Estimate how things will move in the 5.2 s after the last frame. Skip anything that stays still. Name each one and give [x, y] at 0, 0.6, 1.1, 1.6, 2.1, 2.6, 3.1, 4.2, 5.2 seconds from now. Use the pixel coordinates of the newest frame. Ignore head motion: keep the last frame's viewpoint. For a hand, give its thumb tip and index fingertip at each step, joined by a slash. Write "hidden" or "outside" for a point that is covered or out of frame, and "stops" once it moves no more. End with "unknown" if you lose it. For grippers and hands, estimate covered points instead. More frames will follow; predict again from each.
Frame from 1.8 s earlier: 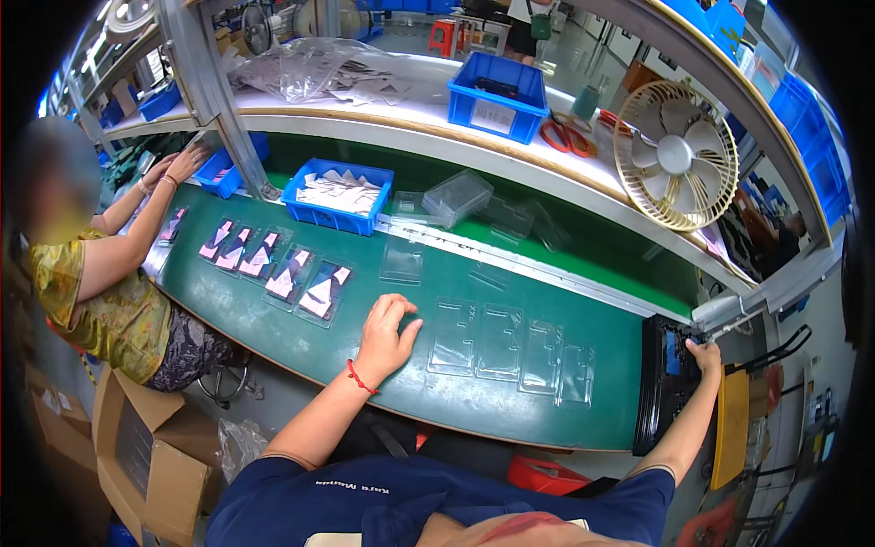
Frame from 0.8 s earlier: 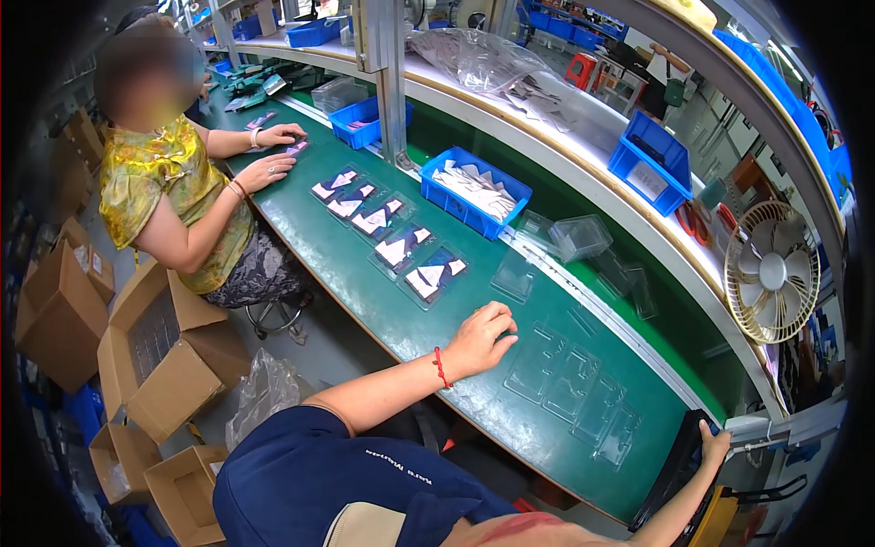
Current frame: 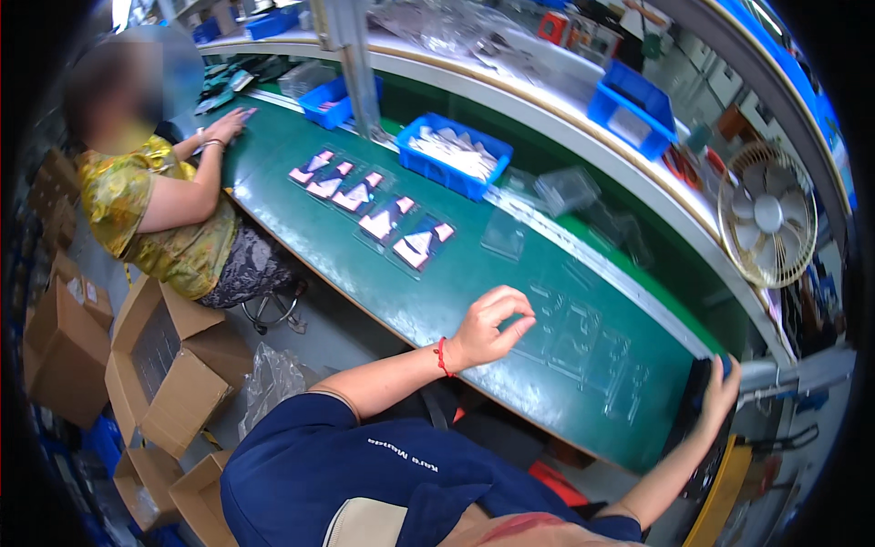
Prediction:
blue L-shaped plate: hidden hidden hidden [572, 334] [516, 299] stops
blue L-shaped plate: hidden hidden hidden hidden [613, 349] [550, 331] stops
blue L-shaped plate: [723, 366] [517, 346] [490, 315] [504, 316] [533, 328] [575, 354] [620, 377] [581, 351] [581, 351]
left hand: [529, 328]/[531, 316] [521, 367]/[534, 340] [494, 333]/[500, 301] [512, 336]/[517, 301] [538, 353]/[543, 314] [567, 377]/[570, 321] [563, 385]/[584, 356] [446, 140]/[446, 138] [444, 248]/[446, 244]
right hand: [715, 359]/[726, 358] [535, 335]/[542, 319] [531, 307]/[551, 288] [576, 325]/[589, 308] [603, 347]/[627, 322] [569, 362]/[578, 357] [610, 383]/[626, 374] [572, 360]/[593, 350] [481, 270]/[481, 261]

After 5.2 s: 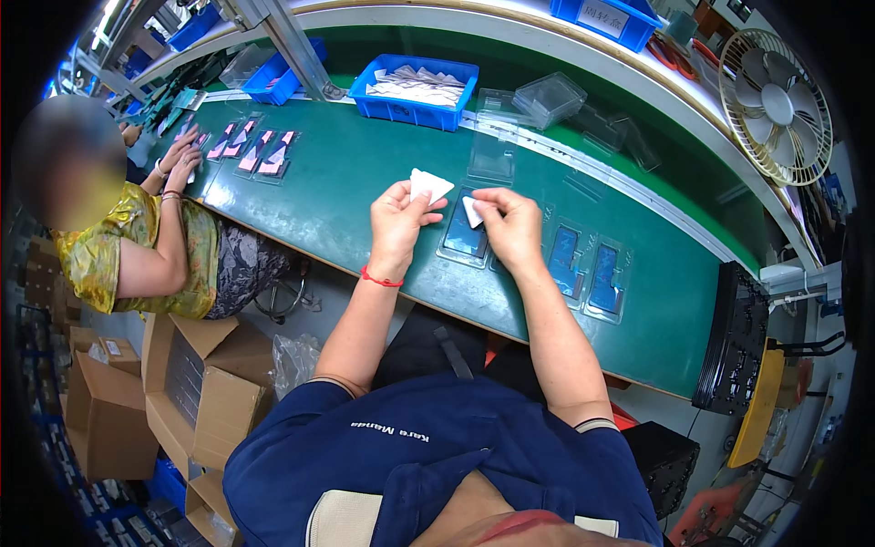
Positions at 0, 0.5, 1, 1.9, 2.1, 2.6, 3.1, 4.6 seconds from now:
clear plastic blister tray: [466, 230] [466, 230] [466, 230] [466, 230] [466, 230] [315, 172] [293, 161] [293, 161]
clear plastic blister tray: [521, 236] [521, 236] [521, 236] [521, 236] [521, 236] [343, 180] [326, 167] [326, 167]
clear plastic blister tray: [566, 260] [566, 260] [566, 260] [566, 260] [566, 260] [381, 199] [358, 182] [358, 182]
clear plastic blister tray: [607, 279] [607, 279] [607, 279] [607, 279] [604, 278] [420, 212] [399, 197] [399, 197]
blue L-shaped plate: [463, 230] [463, 230] [463, 230] [463, 230] [463, 230] [316, 167] [294, 157] [294, 157]
blue L-shaped plate: [521, 230] [521, 230] [521, 230] [521, 230] [521, 230] [345, 173] [328, 162] [328, 162]
blue L-shaped plate: [563, 257] [563, 257] [563, 257] [563, 257] [563, 257] [382, 193] [358, 177] [358, 177]
blue L-shaped plate: [604, 278] [604, 278] [604, 278] [604, 278] [602, 271] [501, 228] [398, 193] [398, 193]
white triangular piece: [472, 212] [381, 187] [289, 168] stops
white triangular piece: hidden [507, 229] [508, 234] [511, 244] [511, 244] [345, 185] [321, 172] [321, 172]
white triangular piece: hidden hidden [527, 243] [557, 257] [557, 257] [379, 197] [349, 181] [349, 181]
white triangular piece: [428, 186] [470, 202] [522, 241] [602, 278] [605, 276] [415, 212] [398, 197] [398, 197]
black molded plastic tray: [736, 339] [736, 339] [736, 339] [736, 339] [736, 339] [736, 339] [736, 339] [645, 481]
clear plastic blister tray: [491, 157] [491, 157] [491, 157] [491, 157] [491, 157] [491, 157] [491, 157] [508, 171]
left hand: [431, 190]/[433, 184] [477, 209]/[478, 200] [524, 244]/[531, 243] [436, 97]/[436, 85] [471, 156]/[463, 127] [355, 188]/[346, 160] [484, 207]/[491, 172] [483, 196]/[489, 159]
right hand: [478, 204]/[476, 194] [516, 223]/[517, 218] [539, 244]/[541, 244] [602, 286]/[614, 277] [568, 314]/[590, 261] [387, 243]/[403, 193] [699, 318]/[724, 305] [651, 448]/[656, 455]

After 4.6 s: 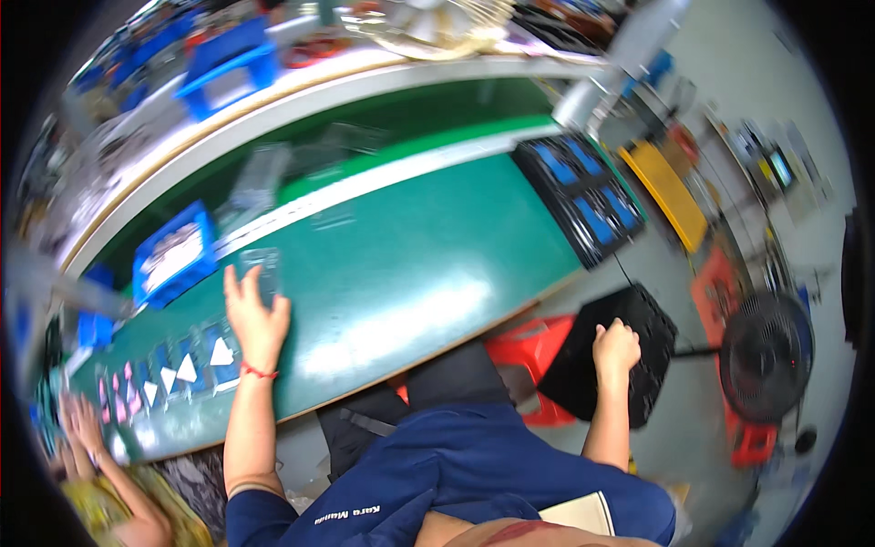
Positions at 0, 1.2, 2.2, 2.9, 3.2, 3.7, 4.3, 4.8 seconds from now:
black molded plastic tray: [618, 353] [610, 322] stops
clear plastic blister tray: [260, 273] [325, 256] [355, 308] [355, 308] [355, 308] [359, 278] [347, 261] [334, 269]
clear plastic blister tray: hidden hidden hidden [308, 279] [296, 297] stops
clear plastic blister tray: hidden hidden hidden [420, 236] [420, 236] [420, 236] [418, 236] [380, 245]
clear plastic blister tray: [358, 135] [358, 135] [358, 135] [358, 135] [364, 135] [360, 128] [357, 123] [392, 141]
left hand: [273, 298]/[253, 268] [332, 253]/[337, 257] [329, 254]/[313, 242] [283, 262]/[280, 246] [347, 275]/[330, 255] [394, 317]/[391, 292] [436, 282]/[426, 251] [404, 287]/[394, 263]
right hand: [596, 327]/[607, 326] [338, 261]/[340, 204] [340, 219]/[340, 209] [380, 148]/[377, 144] [394, 156]/[397, 146] [377, 150]/[379, 137] [374, 137]/[374, 130] [405, 119]/[409, 117]

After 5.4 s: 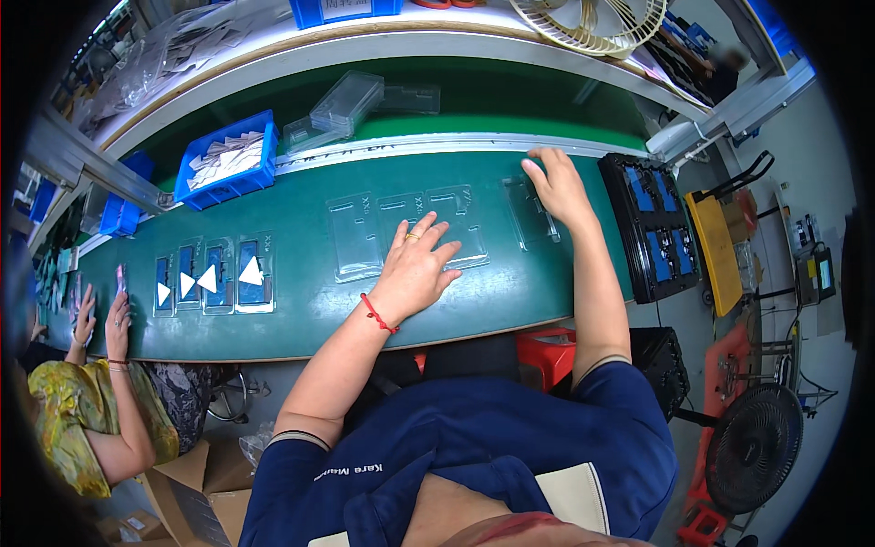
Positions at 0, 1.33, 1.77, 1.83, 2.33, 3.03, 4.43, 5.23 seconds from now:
clear plastic blister tray: [529, 212] [502, 224] stops
blue L-shaped plate: hidden [658, 252] [657, 230] [671, 218] [655, 177] [641, 167] [329, 289] [360, 271]
left hand: [456, 274]/[457, 247] [447, 251]/[445, 236] [442, 247]/[441, 235] [447, 246]/[446, 236] [445, 241]/[441, 236] [455, 235]/[451, 232] [342, 295]/[346, 268] [372, 276]/[374, 252]
right hand: [522, 167]/[530, 160] [655, 238]/[666, 242] [647, 227]/[663, 234] [658, 212]/[673, 220] [647, 178]/[671, 177] [622, 171]/[647, 165] [344, 224]/[350, 193] [394, 246]/[396, 214]

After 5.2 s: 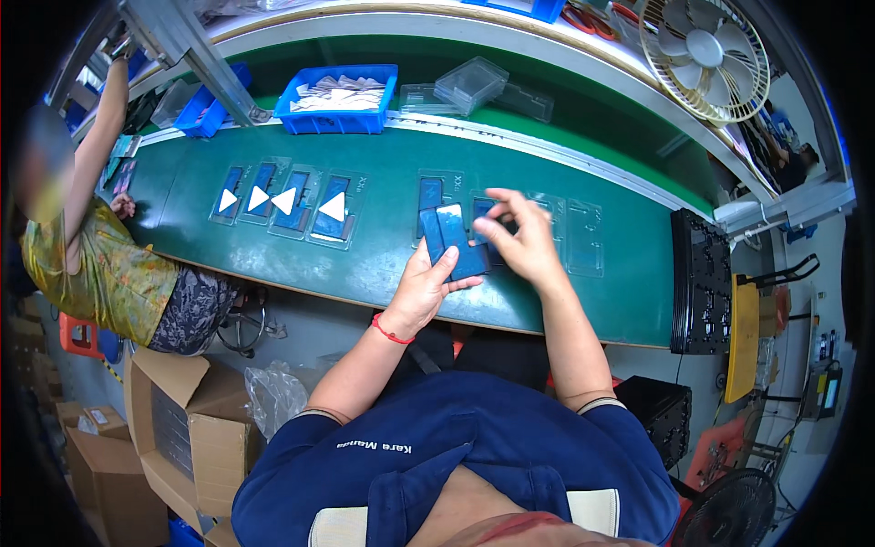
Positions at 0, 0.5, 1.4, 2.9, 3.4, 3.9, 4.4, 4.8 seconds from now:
blue L-shaped plate: [444, 238] [459, 233] [571, 235] [568, 227] stops
white triangular piece: hidden hidden hidden hidden hidden hidden [485, 227] [522, 244]
white triangular piece: hidden hidden hidden [424, 182] [420, 203] [446, 210] [467, 218] [505, 227]
left hand: [453, 246]/[459, 226] [479, 248]/[471, 215] [350, 93]/[353, 84] [422, 189]/[422, 182] [418, 207]/[420, 186] [448, 218]/[452, 209] [468, 224]/[471, 217] [495, 234]/[505, 224]
right hand: [480, 226]/[490, 198] [536, 224]/[556, 197] [552, 259]/[568, 235] [437, 187]/[445, 182] [434, 198]/[434, 193] [476, 206]/[478, 207] [489, 226]/[494, 215] [521, 244]/[530, 222]

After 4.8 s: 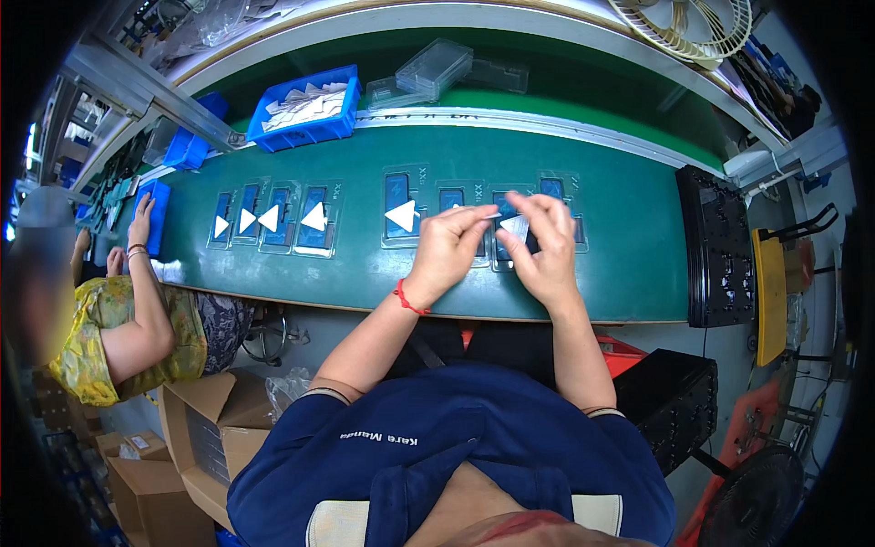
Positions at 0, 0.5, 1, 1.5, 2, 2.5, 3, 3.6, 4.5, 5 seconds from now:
black molded plastic tray: [715, 246] [715, 246] [715, 246] [715, 246] [715, 246] [715, 245] hidden hidden [670, 409] [668, 418]
clear plastic blister tray: [459, 219] [462, 222] [390, 226] [279, 221] stops
clear plastic blister tray: [402, 206] [403, 207] [340, 215] [247, 215] [247, 215] [247, 215] [247, 215] [247, 215] [247, 215] hidden
clear plastic blister tray: [513, 227] [513, 227] [429, 227] [315, 219] stops
clear plastic blister tray: [561, 209] [563, 213] [492, 210] [366, 208] stops
blue L-shaped plate: [398, 204] [399, 201] [341, 207] [247, 210] [247, 210] [247, 210] [247, 210] [247, 210] [247, 210] hidden
blue L-shaped plate: [453, 209] [457, 218] [384, 222] [277, 216] stops
blue L-shaped plate: [509, 223] [509, 223] [431, 222] [315, 215] stops
blue L-shaped plate: [554, 201] [557, 208] [486, 204] [362, 202] stops
white triangular piece: [402, 215] [400, 214] [340, 220] [246, 222] [246, 222] [246, 222] [246, 222] [246, 222] [246, 222] hidden
white triangular piece: hidden [468, 220] [395, 228] [275, 227] stops
white triangular piece: [515, 228] [519, 227] [442, 224] [318, 219] stops
white triangular piece: [489, 216] [562, 218] [486, 220] [361, 211] stops
left hand: [484, 223]/[493, 210] [486, 264]/[456, 205] [418, 255]/[389, 213] [284, 303]/[249, 304] [352, 458]/[328, 529] [325, 506]/[277, 544] [321, 516]/[260, 541] [322, 487]/[262, 528] [288, 455]/[267, 512] [292, 434]/[285, 475]
right hand: [511, 231]/[517, 206] [543, 274]/[548, 213] [460, 272]/[453, 216] [353, 255]/[340, 200] [698, 251]/[721, 235] [715, 260]/[723, 261] [723, 258]/[741, 253] [705, 261]/[724, 255] [683, 370]/[705, 374] [660, 393]/[691, 389]

